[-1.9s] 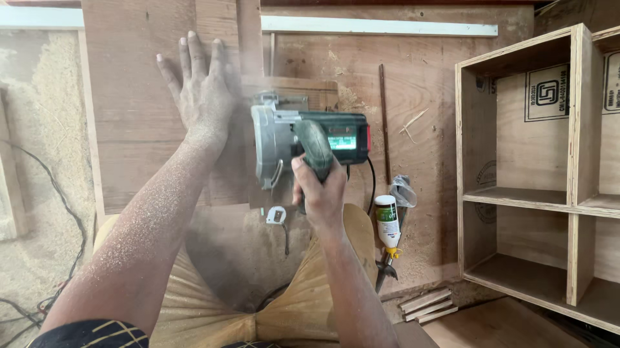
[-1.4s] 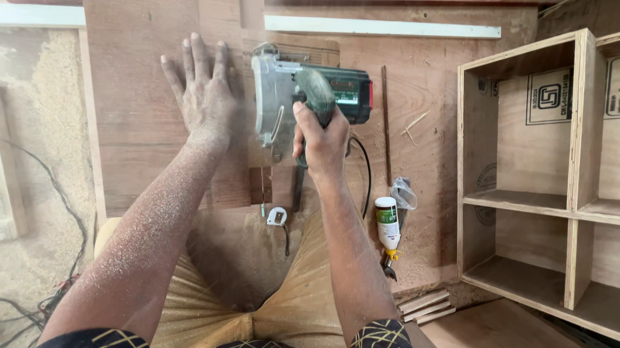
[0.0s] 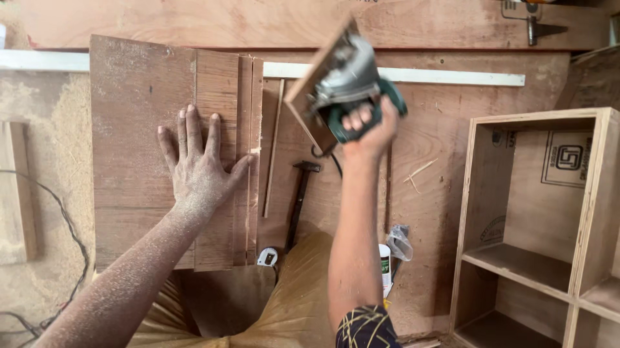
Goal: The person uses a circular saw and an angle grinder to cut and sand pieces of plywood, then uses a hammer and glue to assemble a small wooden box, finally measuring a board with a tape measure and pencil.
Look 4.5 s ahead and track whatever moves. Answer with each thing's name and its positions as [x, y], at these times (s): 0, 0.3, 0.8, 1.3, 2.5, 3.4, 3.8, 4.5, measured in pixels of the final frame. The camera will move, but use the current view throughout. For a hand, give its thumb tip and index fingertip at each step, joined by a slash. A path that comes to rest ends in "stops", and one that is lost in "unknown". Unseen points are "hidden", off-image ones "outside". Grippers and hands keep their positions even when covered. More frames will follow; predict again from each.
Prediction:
green circular saw: [344, 89] [370, 140] [407, 169] [382, 162] stops
small plywood box: [170, 155] [170, 155] [170, 155] [192, 152] [53, 232] stops
flat plywood strip: [216, 159] [217, 165] [118, 150] [125, 130] outside outside outside outside
blue and white tape measure: [267, 257] [267, 257] [267, 257] [267, 257] [267, 257] [254, 271] [249, 268] hidden
left hand: [248, 156]/[211, 113] [243, 159]/[207, 115] [120, 113]/[80, 73] [122, 78]/[76, 50] outside [72, 338]/[23, 336] [87, 339]/[37, 336] [97, 323]/[48, 320]
right hand: [388, 96]/[372, 103] [412, 172]/[398, 170] [406, 205]/[398, 196] [249, 114]/[269, 110] [230, 269]/[241, 240] [244, 287]/[245, 276] [240, 281]/[239, 275] [241, 275]/[238, 272]

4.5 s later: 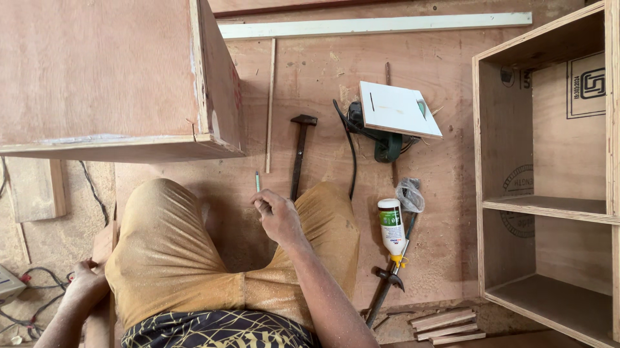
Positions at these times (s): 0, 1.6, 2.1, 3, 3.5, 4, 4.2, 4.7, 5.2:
flat plywood strip: [101, 288] [104, 194] [92, 180] [118, 177] stops
blue and white tape measure: hidden hidden hidden [245, 241] [250, 246] [256, 245] [274, 222] [282, 183] [283, 186]
light green pencil: [258, 186] [266, 173] [263, 173] [260, 222] [242, 241] [228, 254] [244, 229] [263, 174] [260, 185]
left hand: [126, 263]/[84, 260] [127, 180]/[81, 182] [102, 177]/[72, 177] [226, 258]/[225, 238] [218, 263]/[225, 248] [204, 271]/[204, 248] [188, 257]/[188, 238] [156, 211]/[129, 203] [162, 213]/[127, 195]
right hand: [254, 203]/[251, 201] [272, 191]/[271, 177] [257, 183]/[274, 178] [259, 227]/[259, 209] [232, 254]/[234, 231] [200, 286]/[215, 243] [220, 254]/[234, 219] [261, 195]/[260, 177] [269, 200]/[261, 186]

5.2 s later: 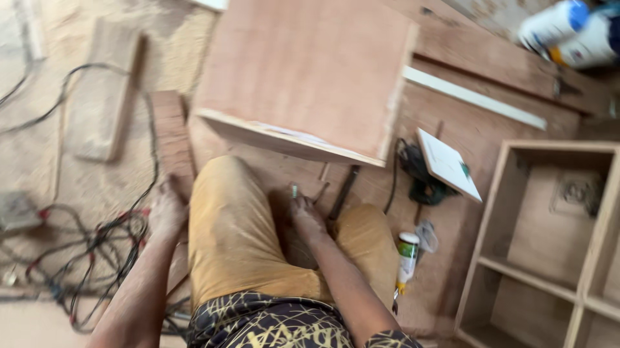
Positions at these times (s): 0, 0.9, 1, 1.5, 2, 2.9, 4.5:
blue and white tape measure: [303, 202] [302, 205] [302, 205] [309, 210] [307, 209] [308, 195] [309, 219]
light green pencil: [294, 194] [303, 190] [307, 190] [314, 190] [313, 192] [311, 174] [326, 202]
left hand: [199, 201]/[166, 174] [175, 203]/[145, 184] [177, 200]/[147, 179] [182, 210]/[154, 185] [179, 212]/[154, 190] [106, 277]/[97, 272] unknown
right hand: [300, 211]/[295, 195] [307, 204]/[312, 204] [313, 204]/[313, 201] [311, 218]/[308, 194] [314, 210]/[310, 196] [312, 181]/[320, 168] [343, 180]/[353, 167]

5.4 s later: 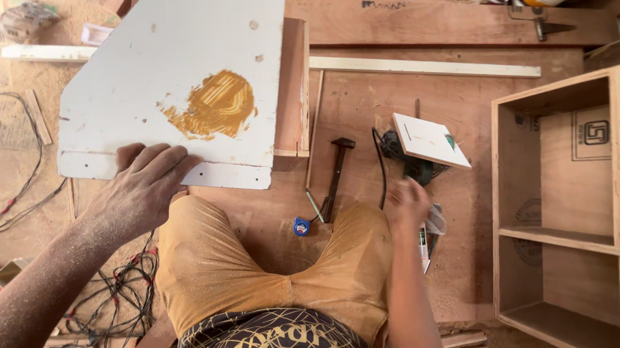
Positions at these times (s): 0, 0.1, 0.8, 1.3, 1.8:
green circular saw: [424, 147] [424, 147] [428, 155] [418, 125] [433, 151]
white board with yellow stain: [179, 92] [180, 87] [210, 68] [211, 70] [180, 76]
left hand: [186, 196]/[194, 157] [186, 193]/[195, 154] [176, 186]/[211, 160] [181, 186]/[214, 159] [180, 173]/[203, 143]
right hand: [403, 183]/[408, 177] [428, 192]/[423, 191] [433, 185]/[425, 174] [464, 137]/[450, 134] [447, 209]/[448, 175]

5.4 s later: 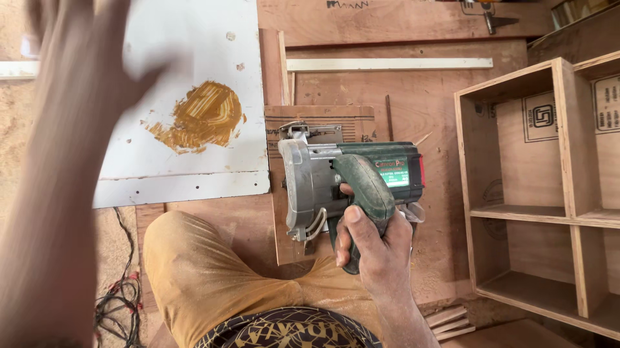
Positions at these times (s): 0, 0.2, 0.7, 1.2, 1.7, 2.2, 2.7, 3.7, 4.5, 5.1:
green circular saw: [347, 184] [345, 181] [335, 179] [339, 180] [341, 179] [341, 178] [333, 181] [328, 170] [324, 154] [324, 132]
white board with yellow stain: [174, 102] [174, 102] [149, 101] [154, 99] [156, 98] [155, 97] [154, 107] [154, 99] [154, 92] [152, 86]
right hand: [353, 209]/[344, 188] [351, 207]/[343, 187] [345, 203]/[336, 185] [345, 201]/[336, 183] [348, 200]/[338, 182] [348, 199]/[337, 182] [341, 200]/[331, 185] [332, 201]/[327, 198] [323, 172]/[317, 179] [321, 144]/[317, 159]

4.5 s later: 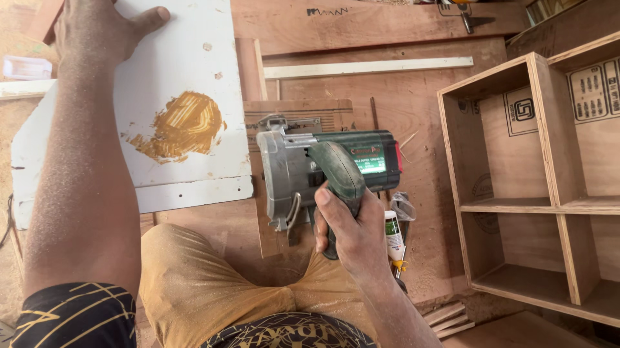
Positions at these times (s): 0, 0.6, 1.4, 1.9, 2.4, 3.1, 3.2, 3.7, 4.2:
green circular saw: [324, 172] [322, 150] [314, 128] [312, 113] [308, 99] [303, 78] [302, 74] [299, 63] [296, 39]
left hand: [164, 20]/outside [159, 16]/outside [155, 21]/outside [160, 23]/[116, 3] [162, 24]/[119, 3] [163, 24]/[118, 0] [161, 23]/[118, 1] [161, 27]/[120, 18] [163, 30]/[118, 25]
right hand: [324, 191]/[318, 197] [320, 163]/[316, 176] [309, 131]/[309, 148] [308, 113]/[307, 133] [305, 91]/[304, 112] [298, 59]/[301, 84] [298, 55]/[300, 81] [295, 39]/[296, 67] [291, 7]/[293, 37]

